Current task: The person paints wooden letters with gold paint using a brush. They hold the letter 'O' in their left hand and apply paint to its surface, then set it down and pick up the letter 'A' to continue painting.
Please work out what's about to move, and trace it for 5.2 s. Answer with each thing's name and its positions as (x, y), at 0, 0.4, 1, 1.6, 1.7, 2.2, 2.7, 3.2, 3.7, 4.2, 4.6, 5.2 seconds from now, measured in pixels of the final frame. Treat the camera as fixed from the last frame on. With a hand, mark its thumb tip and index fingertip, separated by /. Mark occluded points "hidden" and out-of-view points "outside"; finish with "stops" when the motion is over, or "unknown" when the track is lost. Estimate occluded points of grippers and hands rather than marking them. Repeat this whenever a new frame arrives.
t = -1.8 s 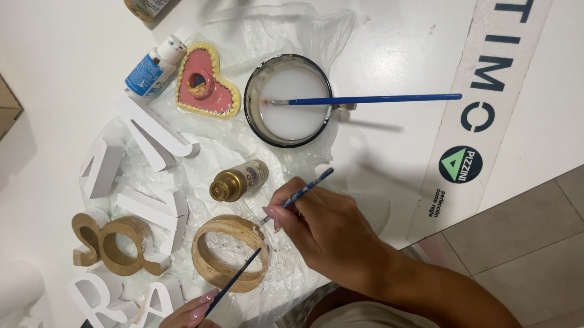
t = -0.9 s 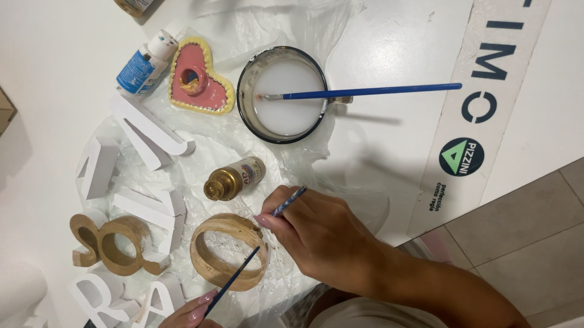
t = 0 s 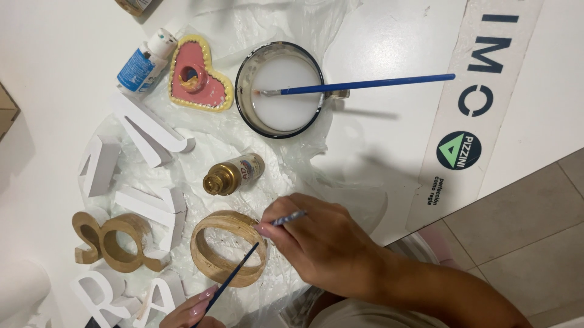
paint-speckled blue brush: (281, 220) (299, 228) (291, 229) (289, 224) (282, 216) (300, 214) (313, 245) (331, 307) (331, 269) (323, 289) (325, 302) outside
dark navy paintbrush: (217, 294) (216, 294) (214, 295) (215, 295) (215, 296) (215, 296) (216, 295) (216, 294) (216, 290) (215, 292) (215, 300) (205, 325)
left hand: (191, 327)/(202, 303) (186, 325)/(202, 301) (182, 324)/(201, 303) (185, 325)/(203, 300) (185, 327)/(201, 302) outside/(203, 303) (187, 326)/(203, 301) (185, 323)/(205, 300) (181, 320)/(206, 297) (191, 327)/(207, 295) outside/(190, 321) outside/(202, 317)
right hand: (268, 227)/(273, 227) (277, 233)/(282, 236) (277, 234)/(281, 234) (272, 228)/(277, 228) (267, 227)/(272, 226) (276, 223)/(275, 223) (291, 241)/(293, 248) (309, 287)/(311, 293) (298, 263)/(297, 265) (294, 278)/(297, 277) (296, 286)/(303, 290) outside/(307, 322)

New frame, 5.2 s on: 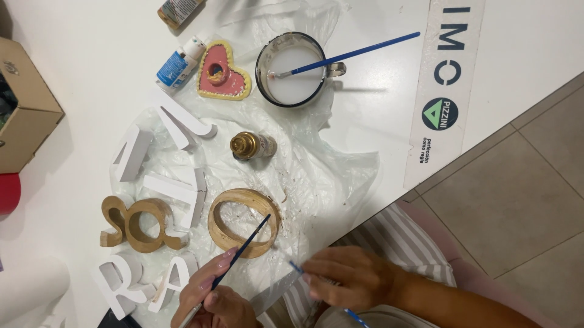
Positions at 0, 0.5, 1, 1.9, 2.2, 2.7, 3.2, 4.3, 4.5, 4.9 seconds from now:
paint-speckled blue brush: (328, 293) (329, 293) (343, 276) (332, 276) (331, 290) (343, 272) (344, 218) (268, 225) (298, 240) (298, 249)
dark navy paintbrush: (222, 274) (219, 277) (219, 276) (219, 278) (218, 278) (220, 277) (212, 295) (211, 327) (214, 326) (218, 324)
left hand: (204, 294)/(219, 272) (204, 295)/(211, 279) (205, 292)/(213, 277) (207, 296)/(206, 284) (205, 295)/(213, 278) (205, 294)/(217, 277) (205, 321)/(177, 319) outside/(214, 321) outside/(203, 318) outside/(206, 317)
right hand: (310, 286)/(315, 277) (310, 280)/(311, 279) (315, 266)/(316, 263) (309, 256)/(314, 262) (307, 275)/(316, 279) (314, 257)/(318, 260) (311, 222)/(302, 216) (247, 228)/(240, 221) (269, 235)/(273, 238) (265, 238)/(268, 239)

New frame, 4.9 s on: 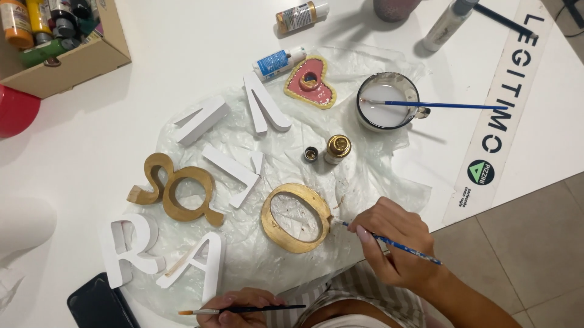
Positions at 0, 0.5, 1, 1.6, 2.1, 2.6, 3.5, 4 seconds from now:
gold wooden letter O: (296, 218) (296, 218) (296, 218) (296, 218) (296, 218) (296, 218) (267, 224) (248, 235)
paint-speckled blue brush: (385, 241) (358, 221) (374, 228) (359, 227) (397, 245) (387, 272) (350, 304) (323, 301)
dark navy paintbrush: (242, 309) (241, 309) (242, 308) (243, 309) (240, 309) (307, 286) (204, 302) (248, 283)
left hand: (220, 314)/(228, 300) (220, 314)/(229, 299) (224, 310)/(230, 296) (225, 309)/(232, 295) (212, 316)/(223, 301) (305, 288)/(300, 279) (199, 302)/(199, 287) outside/(243, 310)
right hand: (356, 224)/(348, 228) (340, 215)/(331, 206) (344, 214)/(337, 218) (336, 220)/(330, 223) (377, 236)/(362, 241) (369, 266)/(359, 264) (317, 294)/(306, 287) (294, 294)/(283, 286)

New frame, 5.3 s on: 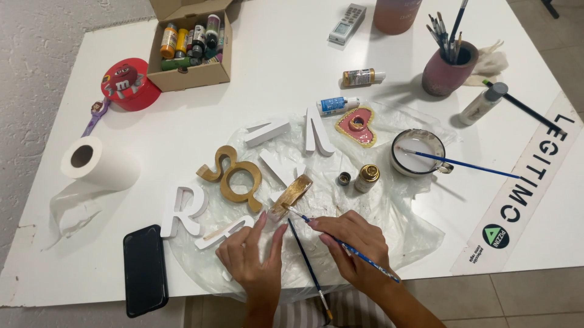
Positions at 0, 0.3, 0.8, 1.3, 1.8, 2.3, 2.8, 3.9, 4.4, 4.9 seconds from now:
gold wooden letter O: (291, 194) (288, 196) (288, 199) (291, 203) (289, 205) (291, 205) (292, 205) stops
paint-speckled blue brush: (343, 244) (339, 244) (346, 242) (356, 221) (360, 211) (371, 192) (378, 189) (362, 186) (356, 180) (379, 180)
left hand: (284, 227)/(262, 218) (282, 215)/(260, 220) (277, 215)/(264, 222) (277, 223)/(266, 226) (274, 226)/(261, 224) (273, 225)/(261, 224) (271, 225)/(261, 223) stops
right hand: (321, 233)/(314, 224) (318, 233)/(310, 224) (324, 233)/(316, 223) (328, 221)/(326, 216) (333, 206)/(331, 204) (352, 195)/(346, 196) (353, 191)/(348, 193) (335, 188)/(328, 191) (336, 185)/(329, 188) (355, 184)/(349, 186)

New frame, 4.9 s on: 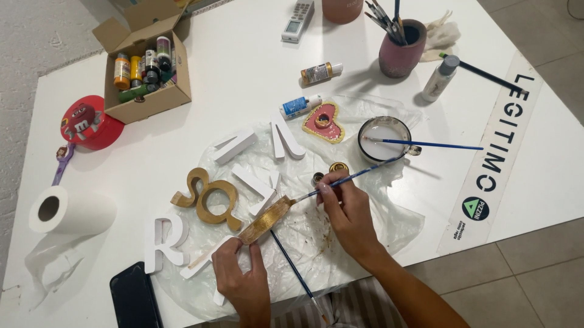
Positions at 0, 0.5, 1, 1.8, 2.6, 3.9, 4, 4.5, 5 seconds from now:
gold wooden letter O: (265, 220) (265, 219) (215, 225) (210, 255) (235, 248) (242, 241) (242, 242) outside outside
white wooden letter A: (203, 262) (203, 262) (203, 262) (203, 262) (203, 262) (203, 262) (203, 262) (203, 262) (210, 274)
paint-speckled blue brush: (345, 179) (348, 191) (406, 231) (326, 285) (366, 262) (337, 303) (305, 315) (367, 244) (232, 255)
left hand: (249, 243)/(239, 242) (248, 241)/(238, 240) (205, 241)/(194, 234) (235, 255)/(244, 238) (235, 256)/(227, 231) (216, 259)/(207, 266) (214, 260)/(205, 269) outside outside
right hand: (321, 188)/(316, 191) (325, 196)/(321, 199) (374, 225)/(370, 226) (286, 284)/(284, 284) (334, 255)/(335, 252) (312, 292)/(301, 290) (293, 304)/(281, 305) (365, 255)/(359, 242) (244, 287)/(218, 259)

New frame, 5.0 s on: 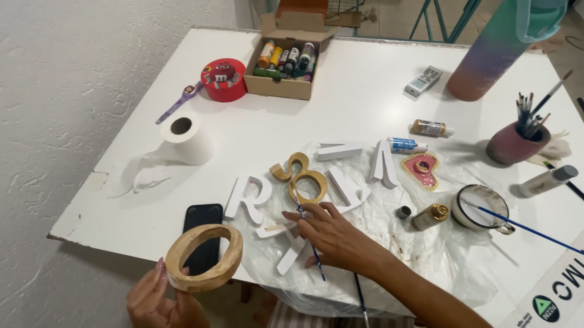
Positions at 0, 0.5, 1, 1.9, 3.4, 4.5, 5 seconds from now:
gold wooden letter O: (204, 258) (240, 212) (248, 217) (286, 223) (281, 228) stops
white wooden letter A: (288, 242) (304, 242) (296, 256) (381, 242) (402, 263) (403, 278) (402, 268)
paint-speckled blue brush: (309, 237) (351, 241) (313, 241) (432, 261) (460, 306) (576, 271) (564, 278)
left hand: (186, 267)/(165, 277) (218, 214)/(209, 214) (226, 220)/(217, 223) (266, 225)/(257, 217) (343, 306)/(346, 287) (393, 274)/(395, 256) (398, 233)/(405, 204)
right hand: (305, 270)/(300, 234) (322, 269)/(317, 235) (313, 257)/(300, 236) (392, 261)/(414, 264) (422, 300)/(443, 271) (554, 251)/(518, 220) (534, 254)/(525, 248)

